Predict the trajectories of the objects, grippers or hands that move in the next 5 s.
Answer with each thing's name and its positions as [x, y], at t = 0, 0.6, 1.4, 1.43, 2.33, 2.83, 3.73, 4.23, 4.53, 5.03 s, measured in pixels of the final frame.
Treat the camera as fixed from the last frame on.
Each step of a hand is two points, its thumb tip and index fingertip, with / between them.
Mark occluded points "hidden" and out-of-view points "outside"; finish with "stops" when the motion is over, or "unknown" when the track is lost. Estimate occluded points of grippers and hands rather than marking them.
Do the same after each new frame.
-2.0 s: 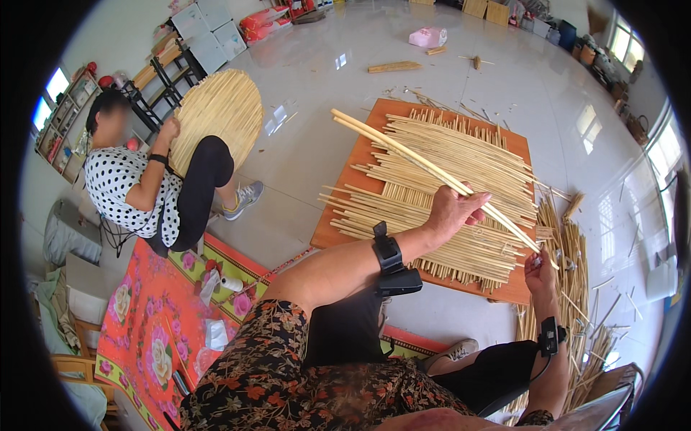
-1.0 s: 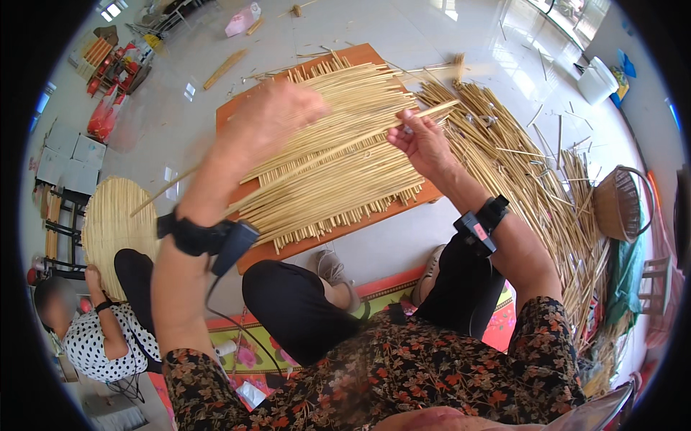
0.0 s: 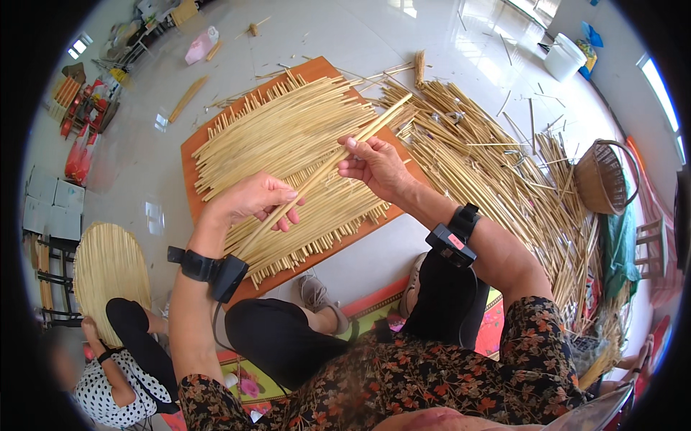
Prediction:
pair of long straw stalks: [311, 181] [305, 187] [302, 171] [299, 171] [261, 172] [268, 174] [265, 172] stops
left hand: [297, 192]/[301, 206] [286, 202]/[292, 216] [258, 191]/[257, 188] [260, 184]/[257, 175] [260, 165]/[270, 164] [254, 172]/[260, 169] [234, 178]/[243, 178] [239, 176]/[247, 176] [242, 174]/[250, 176] [245, 171]/[254, 171]
right hand: [350, 140]/[343, 144] [346, 142]/[343, 147] [331, 150]/[327, 152] [334, 145]/[331, 148] [391, 134]/[389, 139] [376, 136]/[376, 140] [391, 134]/[387, 137] [393, 133]/[389, 137] [395, 133]/[392, 137] [397, 133]/[395, 137]

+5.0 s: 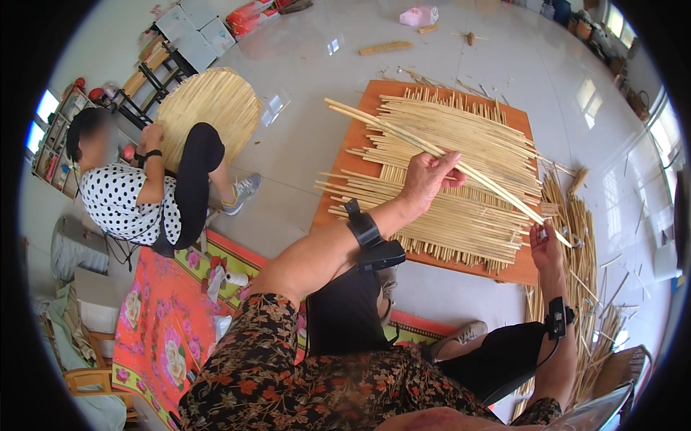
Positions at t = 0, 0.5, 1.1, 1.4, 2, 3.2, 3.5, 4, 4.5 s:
pair of long straw stalks: [451, 162] [477, 174] [470, 173] [455, 125] [490, 192] [492, 176] [471, 177] [476, 177] [489, 187]
left hand: [457, 155]/[458, 160] [507, 198]/[503, 194] [504, 200]/[503, 194] [430, 104]/[435, 97] [484, 184]/[478, 187] [509, 208]/[506, 201] [466, 165]/[474, 173] [453, 160]/[457, 162] [441, 153]/[445, 157]
right hand: [546, 221]/[542, 223] [550, 227]/[547, 231] [546, 219]/[544, 221] [566, 219]/[562, 220] [542, 204]/[540, 207] [554, 209]/[548, 209] [551, 209]/[546, 209] [546, 209]/[541, 210] [542, 204]/[537, 203]

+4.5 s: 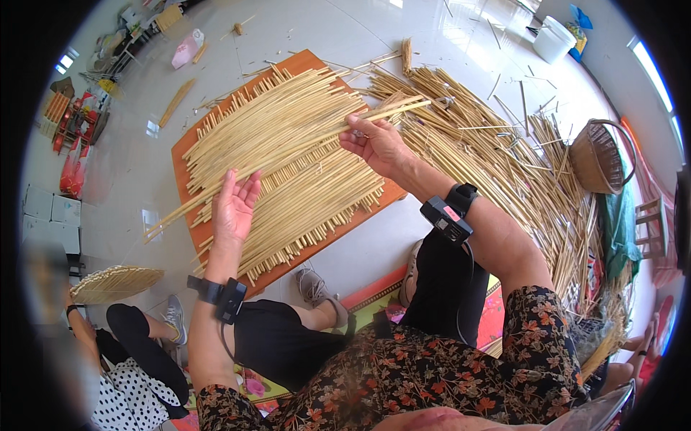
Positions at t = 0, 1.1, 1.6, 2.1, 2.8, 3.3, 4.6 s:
pair of long straw stalks: [289, 154] [285, 153] [285, 155] [262, 161] [259, 156] [276, 154] [281, 151]
left hand: [229, 171]/[239, 168] [234, 169]/[246, 166] [236, 168]/[245, 167] [232, 168]/[242, 163] [208, 175]/[217, 170] [212, 175]/[221, 173] [211, 174]/[219, 175]
right hand: [351, 117]/[347, 121] [367, 111]/[361, 118] [367, 108]/[365, 116] [388, 106]/[387, 114] [394, 105]/[392, 113] [392, 106]/[391, 114] [392, 104]/[387, 109]

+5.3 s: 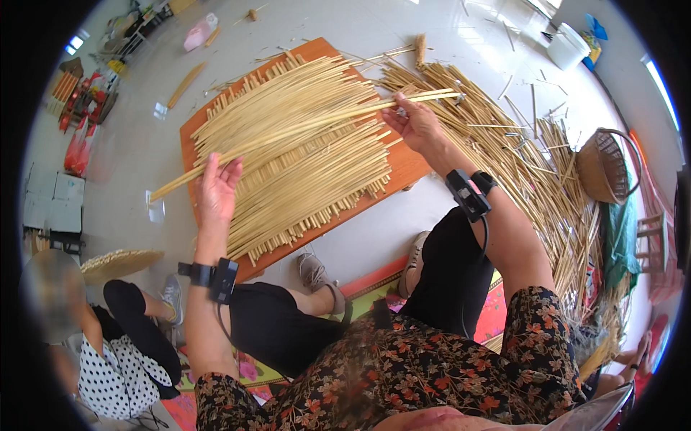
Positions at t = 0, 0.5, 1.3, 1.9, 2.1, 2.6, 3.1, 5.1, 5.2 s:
pair of long straw stalks: [302, 126] [300, 128] [285, 154] [279, 174] [276, 168] [279, 172] [276, 163] stops
left hand: [212, 156]/[221, 152] [274, 159]/[278, 163] [330, 137]/[332, 122] [311, 152]/[311, 143] [307, 150]/[307, 141] [311, 156]/[311, 147] [306, 149]/[306, 138] [301, 150]/[296, 143] [301, 150]/[296, 143]
right hand: [398, 94]/[392, 101] [391, 92]/[388, 98] [351, 115]/[352, 125] [339, 221]/[302, 202] [335, 220]/[317, 205] [320, 177]/[319, 177] [322, 153]/[327, 159] [320, 159]/[319, 156] [319, 158]/[316, 155]

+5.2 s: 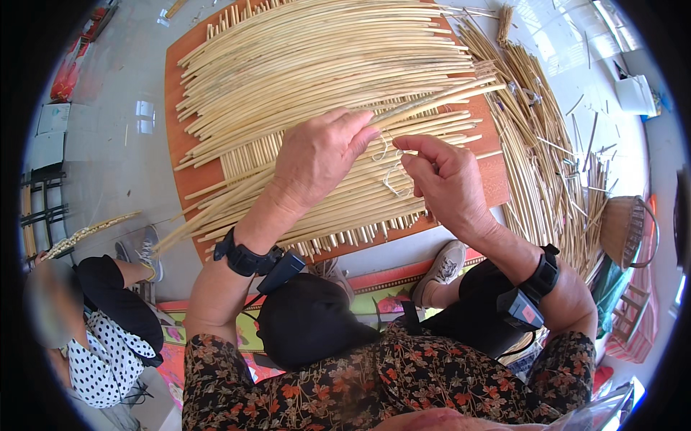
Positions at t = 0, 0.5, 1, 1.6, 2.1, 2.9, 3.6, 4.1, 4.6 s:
pair of long straw stalks: [329, 142] [337, 145] [331, 144] [336, 150] [330, 148] [326, 177] [327, 171] [334, 174] [351, 174]
needle with white thread: [391, 167] [389, 167] [390, 166] [396, 166] [399, 166] [416, 171] [412, 169] [415, 171] [432, 171]
left hand: [376, 135]/[366, 116] [381, 136]/[371, 118] [381, 133]/[371, 114] [390, 136]/[375, 130] [393, 130]/[377, 124] [415, 137]/[390, 135] [410, 137]/[388, 136] [420, 144]/[396, 145] [432, 145]/[426, 118]
right hand: [405, 158]/[395, 147] [406, 154]/[398, 153] [407, 148]/[399, 149] [413, 147]/[408, 152] [417, 141]/[410, 148] [439, 153]/[430, 158] [435, 150]/[425, 154] [438, 149]/[426, 155] [457, 108]/[444, 137]

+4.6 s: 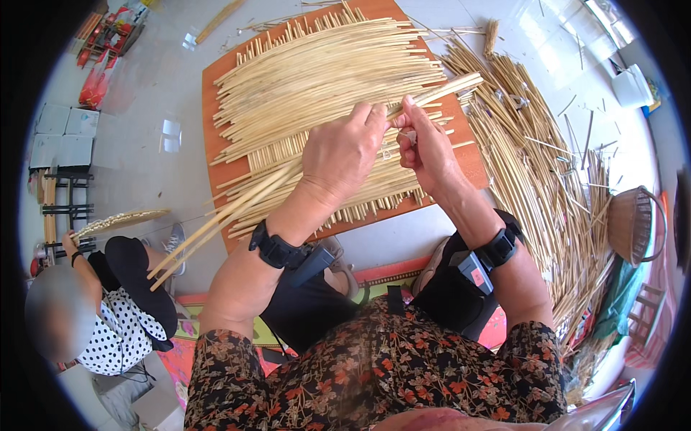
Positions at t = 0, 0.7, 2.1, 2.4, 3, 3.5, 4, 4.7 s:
pair of long straw stalks: [329, 151] [337, 163] [307, 114] [307, 112] [322, 119] [312, 129] [316, 131] [314, 134]
needle with white thread: [391, 149] [397, 142] [368, 118] [367, 120] [395, 76] [372, 100] [381, 86] [371, 85]
left hand: [384, 128]/[378, 109] [383, 139]/[383, 125] [366, 104]/[356, 99] [364, 101]/[358, 97] [359, 114]/[349, 112] [361, 129]/[357, 120] [362, 129]/[352, 125] [362, 132]/[359, 121]
right hand: [403, 101]/[398, 124] [402, 108]/[400, 126] [362, 82]/[368, 86] [363, 88]/[373, 91] outside [376, 95]/[373, 96] [388, 69]/[393, 68] [373, 111]/[376, 114]

